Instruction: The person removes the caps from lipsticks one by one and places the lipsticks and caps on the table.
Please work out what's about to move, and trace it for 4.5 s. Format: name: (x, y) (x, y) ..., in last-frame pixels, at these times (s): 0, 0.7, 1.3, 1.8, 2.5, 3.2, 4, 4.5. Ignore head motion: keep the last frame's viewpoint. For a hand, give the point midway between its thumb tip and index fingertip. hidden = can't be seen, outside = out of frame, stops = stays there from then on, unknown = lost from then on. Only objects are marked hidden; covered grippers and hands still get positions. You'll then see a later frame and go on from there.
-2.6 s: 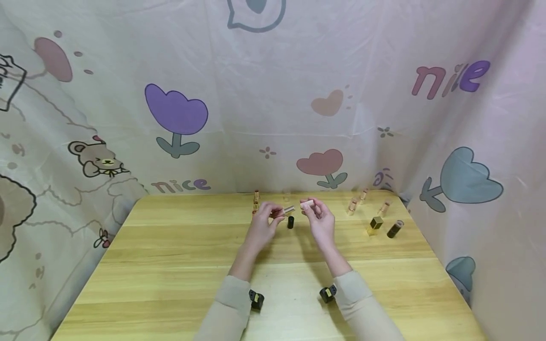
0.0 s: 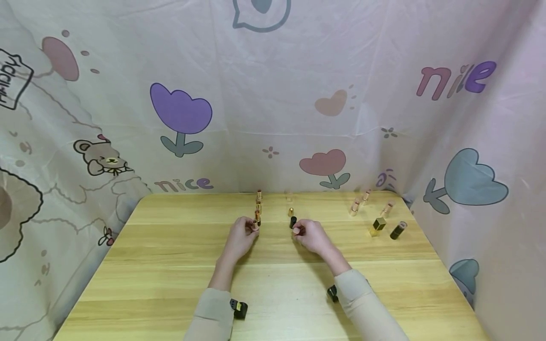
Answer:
rose gold lipstick tube: (354, 209) (354, 209) (354, 209) (354, 209) (354, 209) (355, 206) (348, 212) (340, 212)
clear lipstick cap: (357, 204) (357, 204) (357, 204) (357, 204) (357, 204) (358, 202) (354, 205) (346, 207)
right hand: (289, 236) (288, 236) (291, 230) (315, 205) (352, 197) (352, 202) (350, 204) (343, 205)

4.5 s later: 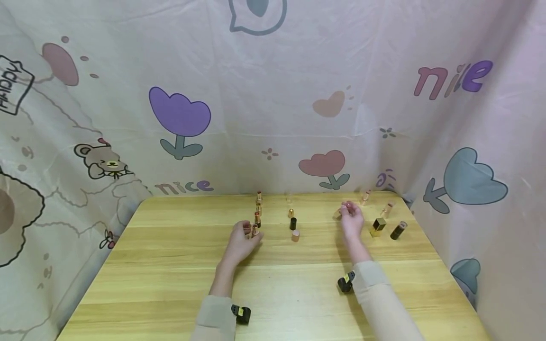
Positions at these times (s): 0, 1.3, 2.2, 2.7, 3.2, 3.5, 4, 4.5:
rose gold lipstick tube: (340, 212) (317, 208) (303, 210) (299, 213) (294, 212) (290, 214) (281, 218) (269, 229)
clear lipstick cap: (346, 207) (326, 205) (311, 208) (308, 209) (322, 204) (319, 206) (307, 216) (301, 226)
left hand: (250, 230) (276, 205) (299, 212) (296, 214) (287, 217) (284, 219) (277, 224) (266, 233)
right hand: (342, 206) (323, 202) (308, 204) (304, 207) (319, 201) (316, 204) (305, 213) (296, 222)

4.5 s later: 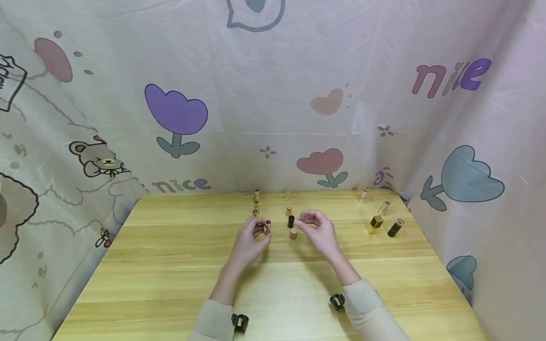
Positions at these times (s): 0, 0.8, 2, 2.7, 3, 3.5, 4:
rose gold lipstick tube: (267, 227) (257, 240) (250, 245) stops
clear lipstick cap: (299, 224) (294, 241) (296, 246) stops
left hand: (264, 232) (252, 245) (246, 251) stops
right hand: (294, 221) (287, 240) (289, 249) (325, 224) (351, 218) (378, 217) (378, 220)

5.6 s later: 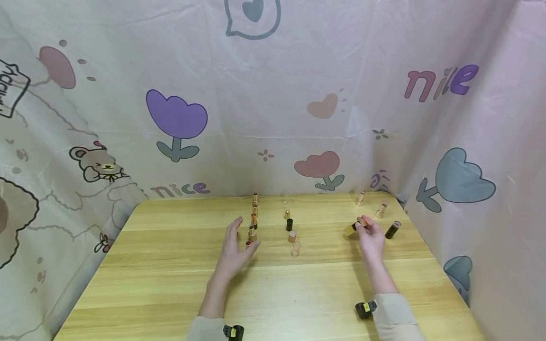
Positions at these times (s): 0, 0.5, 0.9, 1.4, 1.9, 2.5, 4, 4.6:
square gold lipstick tube: (349, 230) (336, 227) (328, 225) (317, 226) (307, 227) (296, 231) (278, 231) (263, 238)
square black and gold cap: (358, 224) (346, 224) (339, 222) (328, 222) (318, 222) (308, 227) (323, 221) (305, 233)
left hand: (244, 231) (254, 224) (269, 223) (286, 219) (297, 226) (298, 233) (274, 235) (260, 243)
right hand: (357, 222) (346, 221) (339, 220) (328, 220) (318, 221) (307, 225) (321, 220) (301, 236)

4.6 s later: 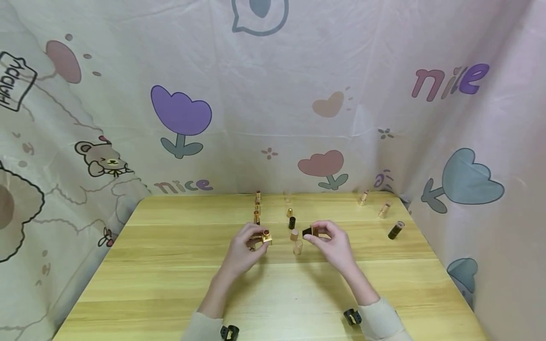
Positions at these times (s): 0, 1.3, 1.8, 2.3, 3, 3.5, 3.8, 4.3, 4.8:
square gold lipstick tube: (266, 237) (251, 258) (250, 261) stops
square black and gold cap: (308, 232) (302, 257) (303, 260) stops
left hand: (262, 241) (245, 263) (245, 266) stops
right hand: (304, 234) (294, 264) (295, 268) (295, 270) (308, 247) (350, 224) (374, 221) (397, 219) (399, 222)

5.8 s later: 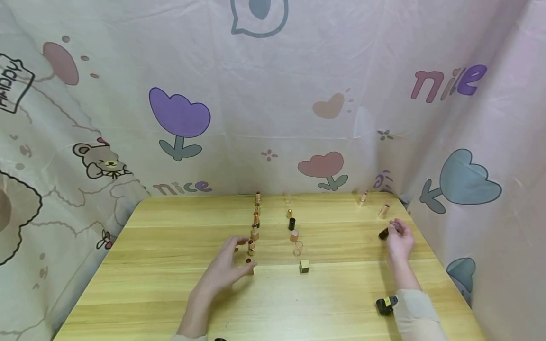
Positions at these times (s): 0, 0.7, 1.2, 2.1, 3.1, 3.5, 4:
round black lipstick: (387, 231) (369, 224) (352, 221) (330, 223) (312, 226) stops
left hand: (246, 253) (263, 229) (280, 218) (306, 216) (308, 227) stops
right hand: (392, 224) (375, 218) (358, 215) (335, 216) (320, 219) stops

